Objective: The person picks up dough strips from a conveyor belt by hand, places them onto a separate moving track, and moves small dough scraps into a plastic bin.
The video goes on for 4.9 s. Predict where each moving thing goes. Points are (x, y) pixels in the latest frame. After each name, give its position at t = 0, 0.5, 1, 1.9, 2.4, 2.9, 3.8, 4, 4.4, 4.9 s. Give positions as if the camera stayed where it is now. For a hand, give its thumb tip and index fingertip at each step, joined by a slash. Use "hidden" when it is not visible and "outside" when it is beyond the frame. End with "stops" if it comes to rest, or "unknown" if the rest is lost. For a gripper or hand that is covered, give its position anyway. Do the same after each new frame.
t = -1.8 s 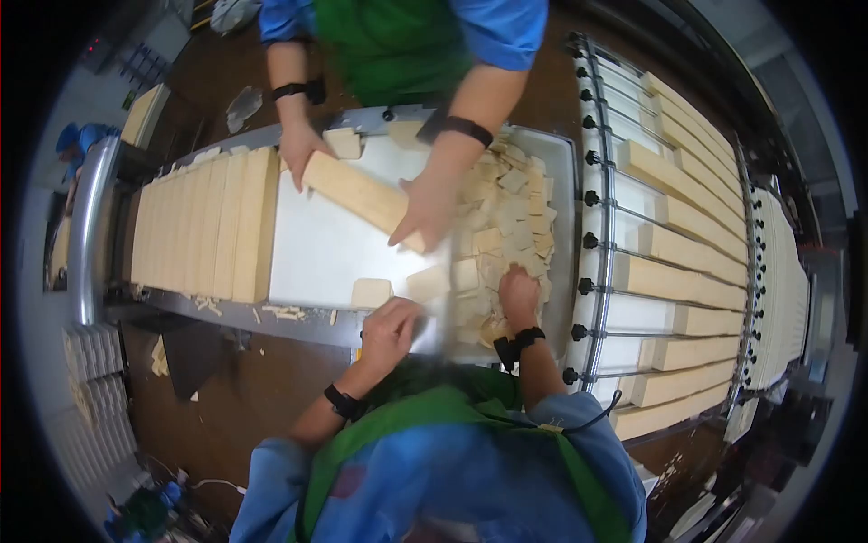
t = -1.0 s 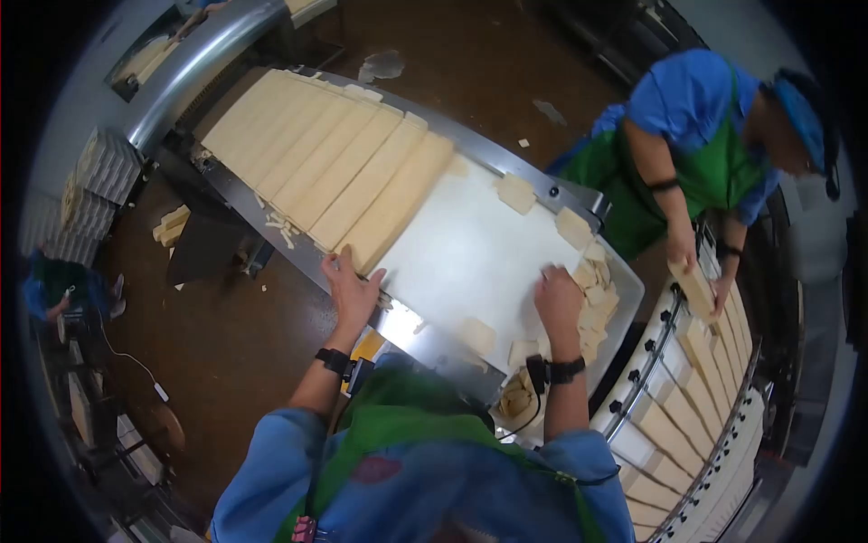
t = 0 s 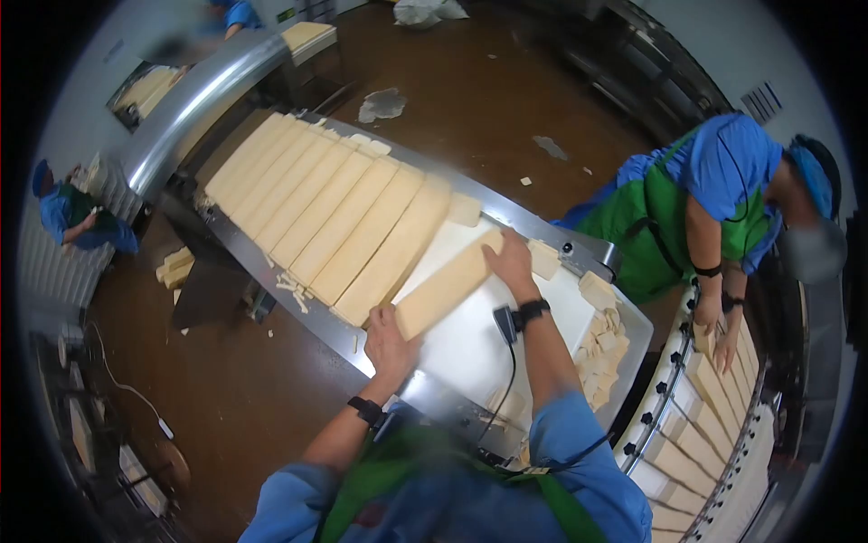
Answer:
long pale dough strip: (448, 285) (526, 347) (646, 468) (662, 488) (671, 493) stops
long pale dough strip: (393, 251) (393, 251) (393, 251) (393, 251) (393, 251) (424, 275) (517, 349) (538, 379) (624, 495) (622, 505)
left hand: (418, 336)/(391, 308) (466, 365)/(468, 327) (617, 471)/(648, 450) (642, 471)/(661, 457) (433, 355)/(405, 334) (409, 340)/(377, 314) (470, 365)/(469, 327) (499, 395)/(507, 363) (596, 502)/(627, 480) (631, 516)/(645, 503)
right hand: (484, 245)/(501, 231) (567, 343)/(587, 340) (680, 481)/(681, 483) (633, 480)/(658, 473) (574, 365)/(590, 341) (453, 226)/(468, 212) (571, 341)/(593, 338) (596, 383)/(614, 382) (661, 507)/(665, 508) (652, 503)/(646, 512)

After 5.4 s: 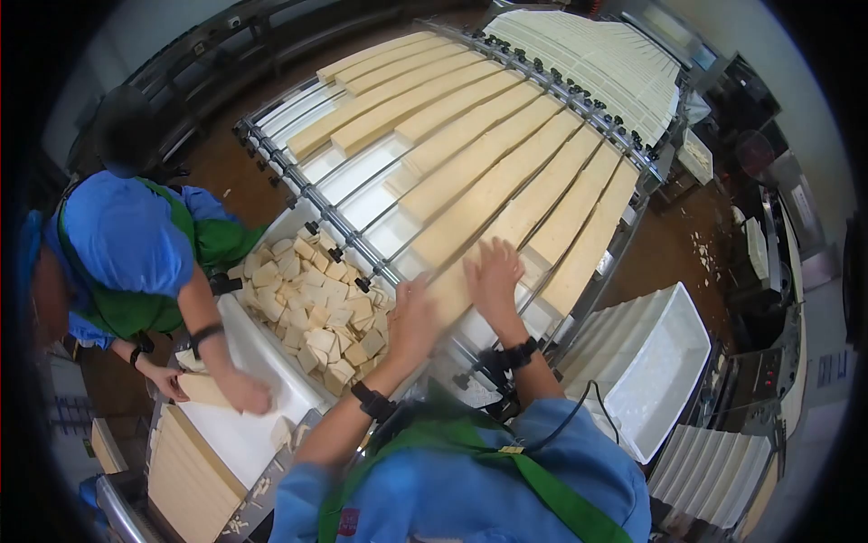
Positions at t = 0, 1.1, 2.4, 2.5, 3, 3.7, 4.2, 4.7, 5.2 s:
long pale dough strip: (458, 286) (487, 259) (481, 257) (491, 247) (495, 244) hidden hidden (478, 253) (478, 253)
long pale dough strip: (203, 455) (203, 455) (203, 455) (203, 455) (203, 455) (203, 455) (203, 450) (215, 423) (222, 406)
left hand: (431, 301)/(426, 273) (338, 395)/(334, 379) (354, 421)/(358, 405) (353, 418)/(357, 403) (336, 416)/(341, 406) (246, 478)/(231, 495) (239, 470)/(224, 483) (245, 455)/(221, 457) (259, 446)/(225, 436)
right hand: (466, 263)/(487, 242) (432, 320)/(420, 306) (437, 317)/(423, 304) (437, 317)/(422, 303) (427, 317)/(416, 284) (209, 420)/(192, 408) (178, 409)/(171, 395) (212, 358)/(213, 342) (226, 321)/(228, 306)

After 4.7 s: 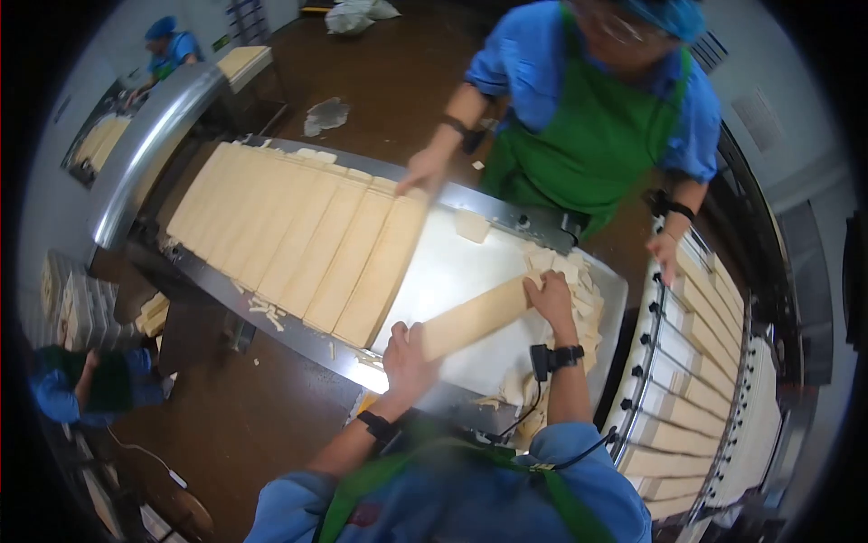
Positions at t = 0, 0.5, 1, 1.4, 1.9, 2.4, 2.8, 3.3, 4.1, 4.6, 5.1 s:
long pale dough strip: (475, 318) (502, 328) (579, 394) (629, 493) (623, 492) (630, 493) (640, 494) stops
long pale dough strip: hidden hidden hidden (414, 294) (414, 294) (414, 294) (414, 294) (414, 294) (400, 282) (486, 325) (602, 429)
left hand: (437, 356)/(418, 324) (447, 363)/(438, 316) (521, 400)/(538, 370) (605, 504)/(632, 479) (617, 507)/(637, 485) (623, 498)/(639, 474) (611, 486)/(631, 471) (464, 390)/(450, 367) (399, 341)/(364, 320) (443, 350)/(438, 310) (554, 428)/(578, 402)
right hand: (524, 280)/(538, 276) (576, 298)/(587, 294) (622, 394)/(636, 391) (662, 498)/(665, 496) (649, 482)/(652, 488) (631, 494)/(649, 491) (608, 495)/(635, 484) (589, 427)/(614, 403) (413, 222)/(425, 210) (538, 306)/(551, 306) (637, 438)/(641, 440)

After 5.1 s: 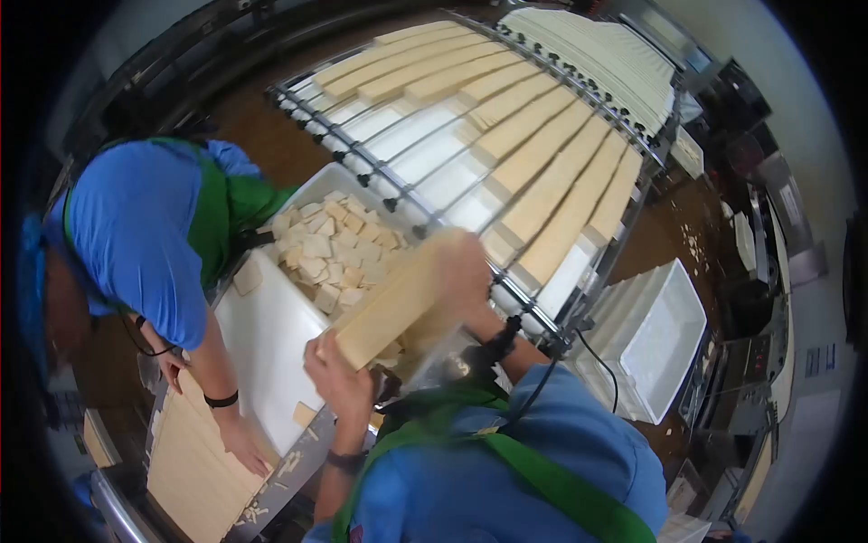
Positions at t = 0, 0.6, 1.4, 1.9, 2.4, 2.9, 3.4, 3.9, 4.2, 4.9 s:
long pale dough strip: (393, 301) (568, 296) (606, 261) (610, 260) (614, 257) (608, 263) (595, 272) (598, 265) (594, 264) (597, 251)
small square dough scrap: hidden hidden (556, 319) (412, 310) hidden hidden hidden hidden hidden hidden
left hand: (362, 361)/(331, 333) (564, 330)/(549, 301) (546, 327)/(555, 289) (423, 316)/(412, 299) (431, 366)/(427, 347) (429, 370)/(427, 357) (436, 368)/(428, 358) stops
right hand: (441, 250)/(457, 237) (585, 240)/(593, 236) (562, 324)/(565, 295) (556, 328)/(553, 317) (558, 323)/(558, 313) (560, 319)/(560, 310) (560, 319)/(554, 313) (559, 318)/(552, 311) (552, 317)/(547, 310) (548, 313)/(543, 281)

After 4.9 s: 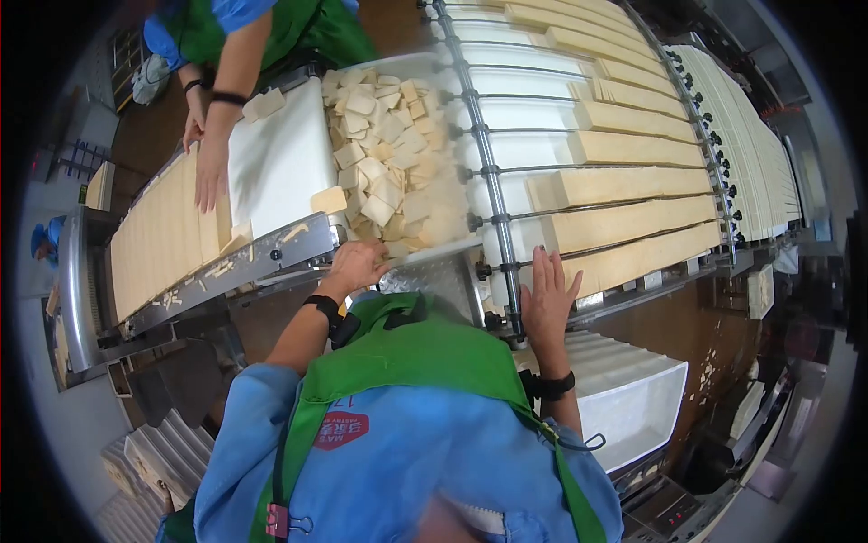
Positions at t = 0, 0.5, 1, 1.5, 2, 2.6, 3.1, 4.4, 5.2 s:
long pale dough strip: hidden hidden (155, 206) (176, 207) (183, 195) (247, 152) (445, 67) (557, 70) hidden
left hand: (387, 268)/(383, 255) (297, 249)/(282, 238) (203, 249)/(185, 260) (204, 241)/(180, 247) (210, 237)/(187, 241) (245, 216)/(220, 191) (388, 108)/(377, 64) (492, 69)/(497, 41) (221, 227)/(204, 219)
right hand: (523, 288)/(537, 249) (500, 272)/(517, 230) (203, 216)/(190, 188) (189, 164)/(190, 145) (199, 156)/(204, 143) (278, 125)/(295, 108) (510, 49)/(528, 52) (507, 68)/(530, 59) (220, 162)/(220, 157)

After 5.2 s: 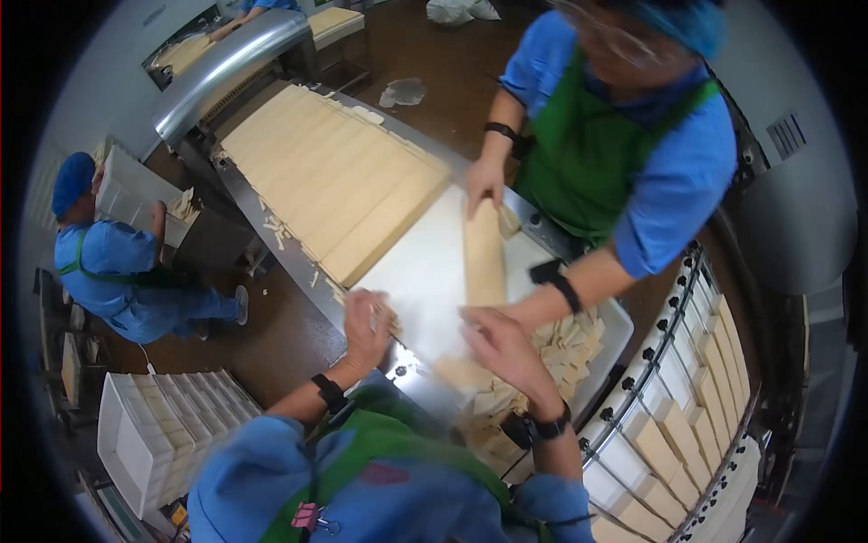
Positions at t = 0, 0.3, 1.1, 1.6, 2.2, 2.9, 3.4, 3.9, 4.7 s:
long pale dough strip: hidden hidden hidden (658, 452) (658, 452) (658, 452) (658, 452) (657, 450) (687, 464)
long pale dough strip: (389, 225) (382, 220) (445, 272) (582, 386) (646, 478) (651, 477) stops
left hand: (395, 321)/(391, 298) (352, 275)/(328, 249) (392, 299)/(395, 251) (505, 365)/(532, 334) (623, 462)/(643, 438) (608, 421)/(632, 407) (637, 447)/(651, 427) (636, 447)/(642, 425) (589, 432)/(609, 424)
right hand: (472, 327)/(471, 307) (415, 201)/(428, 183) (507, 267)/(523, 271) (610, 396)/(625, 403) (646, 476)/(652, 486) (639, 458)/(656, 457) (676, 474)/(677, 481) (679, 466)/(682, 477) (644, 434)/(658, 425)

